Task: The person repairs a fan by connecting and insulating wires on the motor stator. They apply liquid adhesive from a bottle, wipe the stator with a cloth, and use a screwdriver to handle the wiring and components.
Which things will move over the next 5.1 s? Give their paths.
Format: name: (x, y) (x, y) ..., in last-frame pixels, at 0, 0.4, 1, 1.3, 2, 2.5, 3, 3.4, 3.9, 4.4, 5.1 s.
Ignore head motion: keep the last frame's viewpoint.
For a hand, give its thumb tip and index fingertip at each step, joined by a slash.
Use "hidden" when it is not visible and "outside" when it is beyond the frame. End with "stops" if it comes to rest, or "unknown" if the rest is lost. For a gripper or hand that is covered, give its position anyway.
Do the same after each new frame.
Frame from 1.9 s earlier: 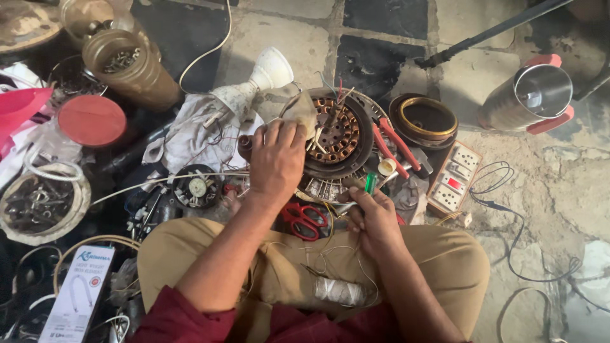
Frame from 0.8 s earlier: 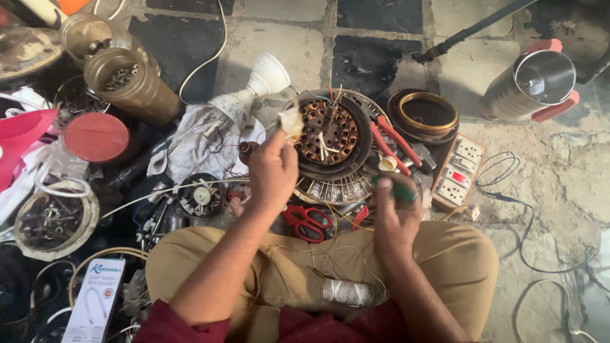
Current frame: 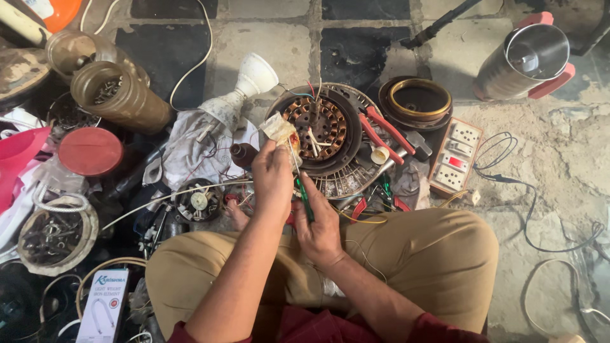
stained translucent plastic sheet: (280, 133) (283, 149) (270, 138) (281, 136) (282, 135) (285, 136) (285, 135) (283, 135) (277, 136) (287, 150) (289, 158)
green-handled screwdriver: (301, 187) (308, 186) (329, 187) (332, 185) (333, 190) (338, 197) (337, 195) (341, 190) (348, 195) (320, 186) (320, 184)
left hand: (281, 147)/(289, 144) (281, 158)/(291, 154) (271, 151)/(276, 140) (280, 153)/(284, 149) (280, 154)/(280, 138) (282, 155)/(282, 140) (283, 154)/(281, 140) (281, 154)/(280, 141) (276, 153)/(280, 142) (277, 157)/(288, 143) (272, 165)/(284, 164)
right hand: (300, 203)/(306, 173) (308, 198)/(313, 171) (329, 200)/(334, 177) (332, 197)/(336, 176) (336, 205)/(338, 183) (340, 214)/(345, 188) (340, 209)/(341, 185) (349, 202)/(344, 180) (357, 208)/(352, 186) (324, 194)/(322, 174) (323, 195)/(316, 177)

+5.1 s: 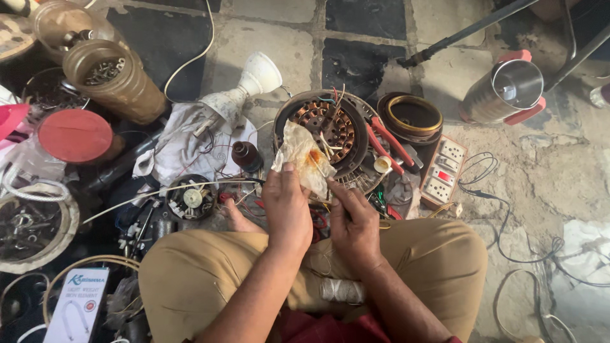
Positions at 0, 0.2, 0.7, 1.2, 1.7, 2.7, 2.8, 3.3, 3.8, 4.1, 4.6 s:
stained translucent plastic sheet: (304, 159) (304, 158) (295, 155) (282, 156) (284, 158) (290, 159) (291, 158) (287, 155) (300, 164) stops
green-handled screwdriver: (334, 188) (336, 186) (348, 187) (349, 188) (349, 187) (361, 182) (360, 179) (364, 186) (316, 204) (321, 202) (323, 193)
left hand: (286, 165)/(298, 165) (287, 165)/(298, 166) (274, 162)/(284, 168) (261, 150)/(270, 151) (265, 151)/(275, 148) (271, 152)/(277, 146) (271, 151)/(278, 148) (266, 150)/(274, 145) (284, 165)/(289, 155) (278, 174)/(289, 165) (279, 175)/(291, 170)
right hand: (335, 198)/(330, 180) (341, 197)/(336, 178) (356, 196)/(351, 179) (358, 185)/(346, 172) (357, 186)/(346, 174) (361, 190)/(363, 173) (359, 188)/(360, 169) (362, 191)/(364, 171) (319, 213)/(314, 192) (325, 213)/(318, 190) (330, 206)/(324, 184)

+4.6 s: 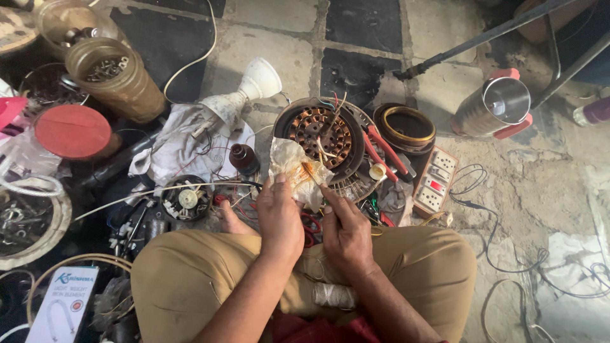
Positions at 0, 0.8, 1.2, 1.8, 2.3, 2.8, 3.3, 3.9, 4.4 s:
stained translucent plastic sheet: (299, 171) (300, 166) (266, 154) (303, 141) (303, 143) (305, 144) (304, 144) (280, 149) (309, 132)
green-handled screwdriver: (323, 195) (338, 200) (361, 185) (354, 185) (364, 181) (370, 183) (364, 187) (383, 187) (365, 143)
left hand: (280, 176)/(292, 172) (279, 173)/(290, 165) (249, 160)/(260, 161) (298, 156)/(298, 138) (300, 159)/(300, 143) (301, 158)/(301, 143) (301, 158)/(301, 143) (262, 151)/(272, 143) (317, 151)/(316, 131)
right hand: (329, 207)/(324, 186) (340, 206)/(337, 187) (359, 193)/(360, 171) (353, 193)/(354, 174) (365, 190)/(363, 171) (369, 189)/(369, 172) (369, 188)/(363, 178) (382, 193)/(387, 175) (359, 142)/(367, 134)

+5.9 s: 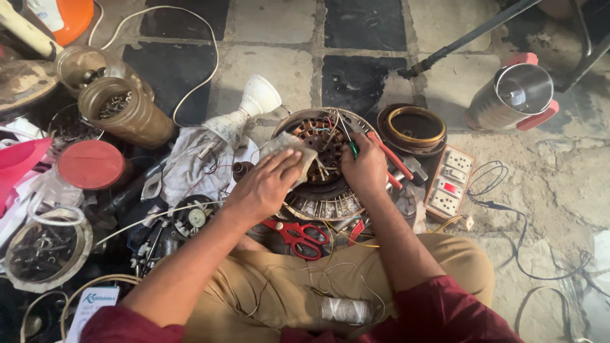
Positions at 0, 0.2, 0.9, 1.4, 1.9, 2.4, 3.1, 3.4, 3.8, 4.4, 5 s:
stained translucent plastic sheet: (291, 154) (289, 146) (273, 174) (278, 192) (295, 163) (324, 243) (329, 261) stops
green-handled screwdriver: (353, 145) (352, 146) (354, 147) (376, 181) (352, 161) (351, 162) (387, 217) (349, 220) (321, 224) (320, 204) (340, 195)
brown adhesive bottle: (242, 171) (242, 171) (242, 171) (242, 171) (242, 171) (242, 171) (232, 172) (240, 167) (244, 182) (262, 197) (262, 179)
left hand: (285, 178)/(300, 161) (272, 154)/(282, 142) (253, 181)/(262, 171) (251, 197)/(262, 184) (292, 184)/(290, 163) (320, 266)/(322, 239) (250, 174)/(220, 169) (260, 168)/(220, 149) (265, 185)/(229, 160) (277, 208)/(261, 174) (279, 183)/(255, 157)
right hand: (347, 147)/(351, 136) (347, 147)/(350, 136) (347, 147)/(353, 135) (363, 185)/(366, 174) (341, 163)/(348, 152) (340, 162)/(342, 149) (382, 218)/(387, 202) (348, 227)/(351, 208) (325, 229)/(323, 211) (324, 211)/(318, 196) (345, 200)/(339, 185)

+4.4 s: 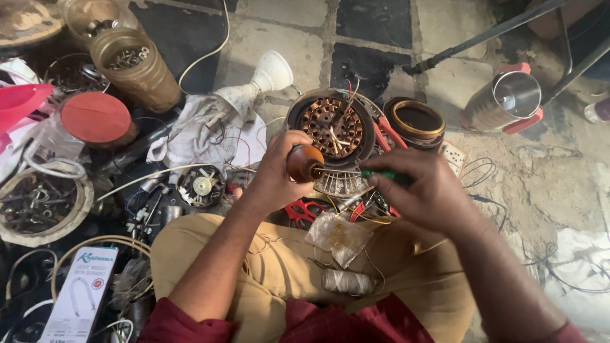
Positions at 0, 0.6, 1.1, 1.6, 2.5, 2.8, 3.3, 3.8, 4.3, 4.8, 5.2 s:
green-handled screwdriver: (368, 173) (378, 170) (368, 171) (372, 176) (377, 182) (379, 181) (375, 181) (374, 184) (383, 174) (371, 170) (383, 179)
brown adhesive bottle: (304, 163) (310, 145) (328, 149) (321, 139) (332, 139) (335, 141) (333, 140) (330, 138) (312, 127) stops
left hand: (311, 178)/(305, 140) (318, 153)/(305, 122) (320, 151)/(319, 127) (320, 144)/(313, 119) (321, 151)/(326, 121) (326, 153)/(328, 121) (325, 150)/(324, 120) (329, 142)/(319, 117) (310, 132)/(297, 108) (306, 133)/(294, 108) (304, 134)/(295, 108)
right hand: (372, 180)/(366, 166) (384, 175)/(378, 162) (381, 184)/(372, 172) (380, 180)/(375, 172) (383, 183)/(374, 177) (386, 180)/(376, 178) (383, 178)/(370, 180) (385, 179)/(374, 180) (393, 168)/(383, 168) (373, 171)/(370, 163) (381, 184)/(381, 168)

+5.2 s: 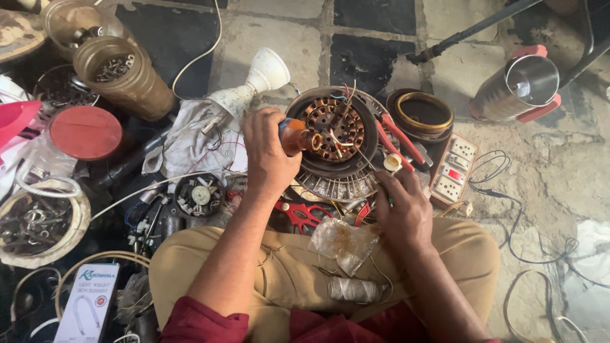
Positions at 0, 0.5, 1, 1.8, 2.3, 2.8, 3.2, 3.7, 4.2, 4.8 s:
green-handled screwdriver: (381, 184) (367, 181) (383, 184) (374, 176) (383, 177) (384, 168) (382, 170) (385, 151) (390, 158) (365, 177)
right hand: (379, 188)/(378, 172) (365, 187)/(363, 170) (379, 189)/(382, 174) (374, 184)/(377, 169) (383, 183)/(389, 169) (383, 173)/(388, 158) (379, 174)/(383, 159) (390, 160)/(387, 144) (390, 167)/(389, 151) (368, 187)/(369, 168)

